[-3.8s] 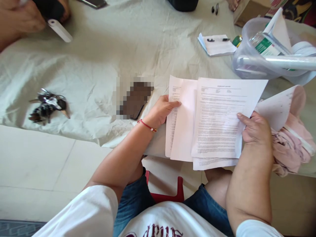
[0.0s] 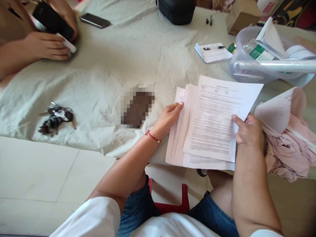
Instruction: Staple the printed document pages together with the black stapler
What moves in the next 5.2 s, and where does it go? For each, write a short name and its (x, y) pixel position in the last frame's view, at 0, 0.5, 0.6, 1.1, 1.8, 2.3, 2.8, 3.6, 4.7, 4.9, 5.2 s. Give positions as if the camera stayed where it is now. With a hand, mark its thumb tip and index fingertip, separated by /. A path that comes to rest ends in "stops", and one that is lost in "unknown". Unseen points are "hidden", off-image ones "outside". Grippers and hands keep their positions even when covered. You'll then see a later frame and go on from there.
stack of printed pages: (209, 123) (209, 125) (210, 124) (209, 123) (210, 128) (210, 130) (208, 130) (201, 132) (203, 124) stops
left hand: (185, 103)/(184, 112) (188, 104)/(184, 113) (187, 102)/(185, 114) (189, 105)/(187, 113) (186, 108)/(186, 111) (178, 110)/(176, 113) (175, 112)/(172, 114) (175, 114)/(172, 114) (178, 113)/(174, 112) stops
right hand: (230, 116)/(236, 111) (229, 115)/(232, 113) (229, 115)/(232, 113) (230, 114)/(232, 112) (237, 120)/(240, 118) (238, 123)/(239, 120) (234, 120)/(237, 117) (224, 122)/(226, 118) (225, 117)/(228, 113) (226, 117)/(230, 113) (224, 118)/(228, 114)

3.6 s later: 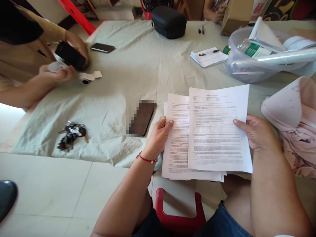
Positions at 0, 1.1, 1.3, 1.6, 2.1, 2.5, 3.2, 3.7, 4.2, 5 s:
stack of printed pages: (207, 134) (208, 126) (209, 126) (209, 125) (207, 126) (206, 126) (208, 125) (212, 124) (209, 123) (206, 126)
left hand: (178, 118)/(176, 119) (181, 118)/(177, 117) (180, 118)/(178, 117) (179, 117)/(176, 116) (180, 115)/(175, 115) (179, 114)/(175, 114) (182, 114)/(178, 115) (179, 115)/(176, 116) (178, 111)/(177, 117) (179, 114)/(167, 104)
right hand: (230, 121)/(232, 118) (230, 116)/(234, 112) (231, 115)/(235, 111) (229, 117)/(233, 113) (225, 118)/(230, 114) (224, 119)/(228, 114) (227, 119)/(230, 112) (235, 117)/(237, 107) (225, 118)/(227, 109) (226, 118)/(228, 113)

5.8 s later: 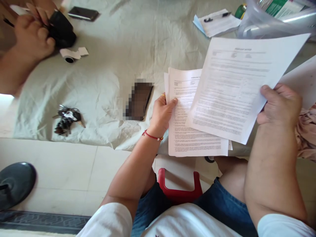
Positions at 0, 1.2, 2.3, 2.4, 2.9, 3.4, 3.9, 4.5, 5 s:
stack of printed pages: (220, 99) (218, 100) (210, 108) (210, 109) (208, 109) (206, 109) (202, 104) (213, 85) (254, 47)
left hand: (180, 98)/(177, 94) (181, 98)/(179, 95) (184, 97)/(179, 96) (184, 96)/(179, 96) (183, 93)/(179, 96) (183, 87)/(183, 91) (185, 90)/(181, 91) (190, 90)/(189, 93) (195, 97)/(184, 92)
right hand: (258, 88)/(263, 87) (253, 89)/(259, 88) (232, 92)/(236, 94) (230, 93)/(232, 92) (221, 101)/(222, 93) (217, 102)/(219, 93) (223, 97)/(228, 89) (227, 92)/(228, 88) (278, 85)/(270, 63)

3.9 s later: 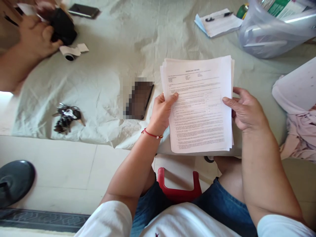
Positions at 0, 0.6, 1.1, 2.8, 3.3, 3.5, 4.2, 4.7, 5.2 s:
stack of printed pages: (198, 105) (209, 87) (245, 53) (231, 59) (205, 95) (210, 95) (206, 104) (211, 111) (216, 112)
left hand: (181, 92)/(179, 92) (186, 92)/(186, 94) (190, 99)/(180, 93) unknown
right hand: (219, 99)/(225, 90) (223, 95)/(224, 91) (267, 89)/(263, 67) (235, 94)/(227, 94) (225, 106)/(221, 109) (229, 108)/(224, 107) (227, 109)/(220, 110) (235, 104)/(229, 106) (240, 107)/(235, 109)

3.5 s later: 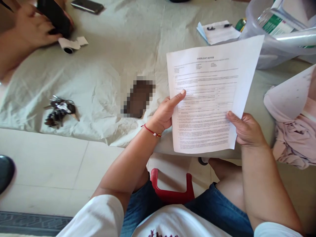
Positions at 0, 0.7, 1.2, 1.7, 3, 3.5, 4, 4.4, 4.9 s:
stack of printed pages: (208, 99) (204, 107) (208, 114) (213, 116) (212, 115) (209, 114) (208, 120) (207, 122) (204, 124)
left hand: (188, 89)/(194, 94) (182, 84)/(187, 92) (182, 85)/(188, 95) (188, 102)/(182, 106) (188, 92)/(180, 104) (190, 95)/(192, 97) (190, 97)/(192, 105) (186, 95)/(186, 102) (183, 99)/(183, 105)
right hand: (225, 112)/(220, 111) (223, 113)/(217, 114) (231, 109)/(225, 111) (235, 112)/(230, 114) (235, 112)/(230, 110) (233, 112)/(226, 110) (232, 111)/(226, 111) (230, 110)/(225, 113) (229, 106)/(227, 109)

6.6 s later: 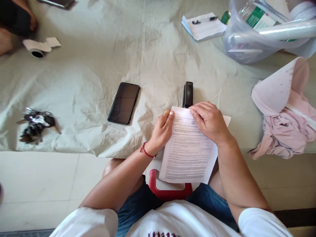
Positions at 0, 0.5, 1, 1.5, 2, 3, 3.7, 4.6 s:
stack of printed pages: (190, 145) (189, 147) (182, 149) (181, 142) (183, 140) (192, 130) (199, 133) (201, 138)
left hand: (178, 108)/(172, 124) (184, 115)/(176, 128) (180, 111)/(171, 125) (167, 103)/(160, 116) (167, 100)/(161, 111) (163, 99)/(161, 107) (174, 111)/(165, 117) (179, 115)/(176, 123)
right hand: (192, 110)/(188, 113) (184, 112)/(183, 118) (186, 115)/(189, 122) (209, 115)/(209, 119) (219, 111)/(219, 113) (213, 109)/(213, 112) (219, 114)/(219, 114) (219, 110)/(223, 112)

